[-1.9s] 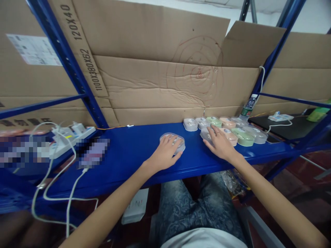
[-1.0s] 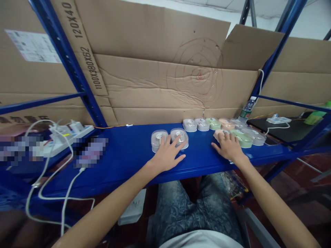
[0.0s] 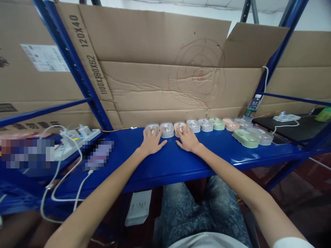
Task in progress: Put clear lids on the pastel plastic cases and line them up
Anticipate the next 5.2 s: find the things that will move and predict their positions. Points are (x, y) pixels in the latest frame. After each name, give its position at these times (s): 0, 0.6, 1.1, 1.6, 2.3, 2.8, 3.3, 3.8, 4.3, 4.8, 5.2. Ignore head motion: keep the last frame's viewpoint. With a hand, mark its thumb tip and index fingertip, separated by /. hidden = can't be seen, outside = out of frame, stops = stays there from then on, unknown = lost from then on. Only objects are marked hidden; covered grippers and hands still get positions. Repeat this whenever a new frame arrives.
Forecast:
green plastic case with clear lid: (246, 138) (246, 138) (246, 138) (211, 143) (163, 149) (138, 130) stops
gray plastic case with clear lid: (261, 136) (261, 136) (261, 136) (237, 139) (195, 145) (195, 145) (186, 149) (155, 148) (117, 123) (123, 133) (124, 132)
left hand: (166, 141)/(163, 129) (168, 136)/(166, 125) (168, 136)/(166, 125) (179, 138)/(177, 126) (167, 156)/(168, 143) (142, 136)/(143, 127) (145, 133)/(144, 124) (161, 155)/(153, 145) (127, 126)/(112, 122) (134, 134)/(124, 128) (127, 136)/(119, 126)
right hand: (176, 141)/(178, 129) (177, 138)/(179, 127) (196, 136)/(198, 122) unknown

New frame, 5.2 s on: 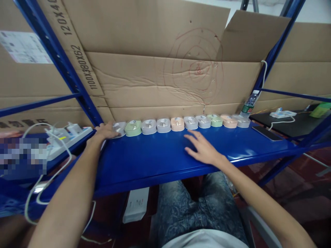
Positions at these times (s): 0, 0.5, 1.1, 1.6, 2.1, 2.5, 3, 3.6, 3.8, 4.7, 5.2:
gray slotted plastic case: (242, 121) (239, 120) (238, 119) (231, 132) (185, 141) (188, 145) (187, 144) (184, 145) (189, 137) (204, 136) (205, 139)
clear plastic lid: hidden hidden hidden hidden (185, 139) (188, 143) (215, 133) (221, 135) stops
left hand: (121, 133)/(112, 124) (143, 128)/(142, 119) (143, 130)/(142, 124) (157, 85)/(139, 58) (185, 150)/(185, 129) (188, 156)/(185, 130) (187, 158)/(183, 135) (184, 156)/(182, 133) (184, 157)/(181, 131) (173, 145)/(180, 143) (183, 147)/(185, 146)
right hand: (187, 147)/(185, 135) (233, 126)/(237, 118) (233, 125)/(237, 118) (227, 137)/(232, 133) (189, 151)/(185, 136) (186, 154)/(182, 137) (212, 136)/(217, 128) (182, 156)/(181, 138) (190, 138)/(191, 131) (200, 140)/(205, 136) (208, 146)/(209, 136)

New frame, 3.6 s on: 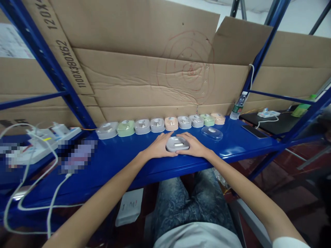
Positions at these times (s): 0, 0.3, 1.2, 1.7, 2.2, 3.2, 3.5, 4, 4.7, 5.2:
gray slotted plastic case: (177, 143) (182, 136) (196, 135) (198, 137) (196, 136) (213, 135) (217, 134) stops
clear plastic lid: (212, 133) (212, 133) (212, 133) (212, 133) (212, 133) (224, 132) (230, 132) stops
white oval base tray: hidden (180, 146) (178, 141) (181, 142) (182, 143) (193, 139) (203, 138) stops
left hand: (178, 155)/(176, 132) (178, 155)/(175, 130) (167, 144)/(174, 142) (177, 146)/(179, 145) (179, 148)/(182, 144) (192, 147)/(192, 141) (205, 145)/(202, 140) (174, 146)/(177, 137) (167, 151)/(165, 146) (166, 152)/(166, 147)
right hand: (176, 155)/(175, 137) (183, 137)/(185, 130) (194, 139)/(198, 135) (201, 145)/(202, 135) (199, 148)/(199, 136) (215, 142)/(217, 137) (217, 141)/(221, 136) (182, 157)/(183, 137) (172, 150)/(173, 141) (174, 147)/(173, 131)

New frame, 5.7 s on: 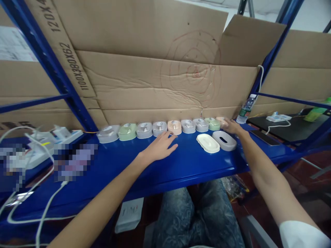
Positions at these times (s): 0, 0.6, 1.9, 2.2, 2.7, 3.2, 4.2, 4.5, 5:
gray slotted plastic case: (224, 140) (224, 140) (224, 140) (220, 140) (203, 134) (185, 147) (187, 144) (187, 146) (186, 149)
clear plastic lid: (243, 141) (243, 141) (243, 141) (243, 141) (243, 141) (243, 141) (243, 141) (238, 138) (201, 147)
white oval base tray: (208, 143) (208, 143) (187, 151) (186, 150) (186, 148) (184, 154) hidden hidden hidden
peach slotted plastic case: (223, 123) (213, 114) (148, 145) stops
left hand: (177, 146)/(178, 139) (176, 144)/(175, 130) (188, 162)/(190, 146) (188, 160)/(188, 143) (188, 159)/(185, 134) (186, 157)/(181, 131) (182, 146)/(184, 139) (181, 144)/(183, 139) (177, 136)/(184, 137)
right hand: (221, 126)/(225, 119) (213, 120)/(219, 113) (203, 148)/(200, 141) (217, 146)/(218, 140) (208, 140)/(205, 135) (191, 160)/(185, 150) (196, 141)/(194, 137) (226, 135)/(233, 127) (199, 153)/(195, 139)

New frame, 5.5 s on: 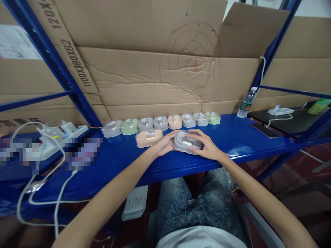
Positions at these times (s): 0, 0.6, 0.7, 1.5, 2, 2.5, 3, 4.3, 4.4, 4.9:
gray slotted plastic case: (187, 143) (186, 145) (186, 144) (189, 139) (189, 139) (193, 140) (228, 135) (247, 128) stops
clear plastic lid: (189, 140) (186, 141) (186, 141) (189, 137) (189, 137) (193, 138) (228, 133) (247, 125) (247, 125) (249, 126)
peach slotted plastic case: (149, 138) (149, 138) (149, 138) (149, 138) (149, 138) (149, 138) (149, 138) (150, 138) (150, 139) (168, 142)
clear plastic lid: hidden hidden hidden hidden hidden hidden hidden (150, 136) (150, 137) (168, 140)
left hand: (178, 132)/(184, 131) (182, 133)/(185, 131) (183, 134)/(185, 131) (183, 140)/(184, 127) (184, 140)/(184, 130) (185, 139)/(186, 131) (184, 138)/(186, 133) (150, 145)/(148, 132) (151, 146)/(148, 133) (168, 153)/(167, 136)
right hand: (189, 150)/(184, 137) (188, 150)/(181, 137) (188, 150)/(181, 137) (193, 139)/(193, 131) (194, 137)/(194, 131) (198, 138)/(200, 135) (232, 131)/(240, 140) (243, 132)/(251, 125) (243, 132)/(251, 125) (212, 134)/(216, 119)

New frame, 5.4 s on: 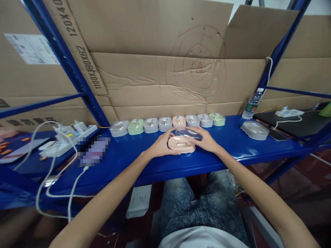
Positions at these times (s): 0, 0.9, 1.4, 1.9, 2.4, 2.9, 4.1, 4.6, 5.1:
peach slotted plastic case: (181, 144) (180, 142) (184, 130) (180, 142) (180, 142) (175, 142) (180, 145) stops
clear plastic lid: (187, 134) (210, 135) (210, 135) (210, 135) (210, 135) (210, 135) (181, 143) stops
left hand: (181, 154)/(178, 130) (178, 154)/(178, 134) (178, 155)/(176, 128) (175, 154)/(174, 130) (171, 144)/(174, 132) (180, 147)/(176, 129) (176, 156)/(176, 128) stops
right hand: (190, 141)/(187, 128) (181, 151)/(177, 137) (190, 130)/(186, 135) (183, 148)/(179, 138) (183, 152)/(183, 140) (192, 145)/(189, 132) (181, 150)/(175, 139) (183, 153)/(177, 140) (184, 153)/(178, 140)

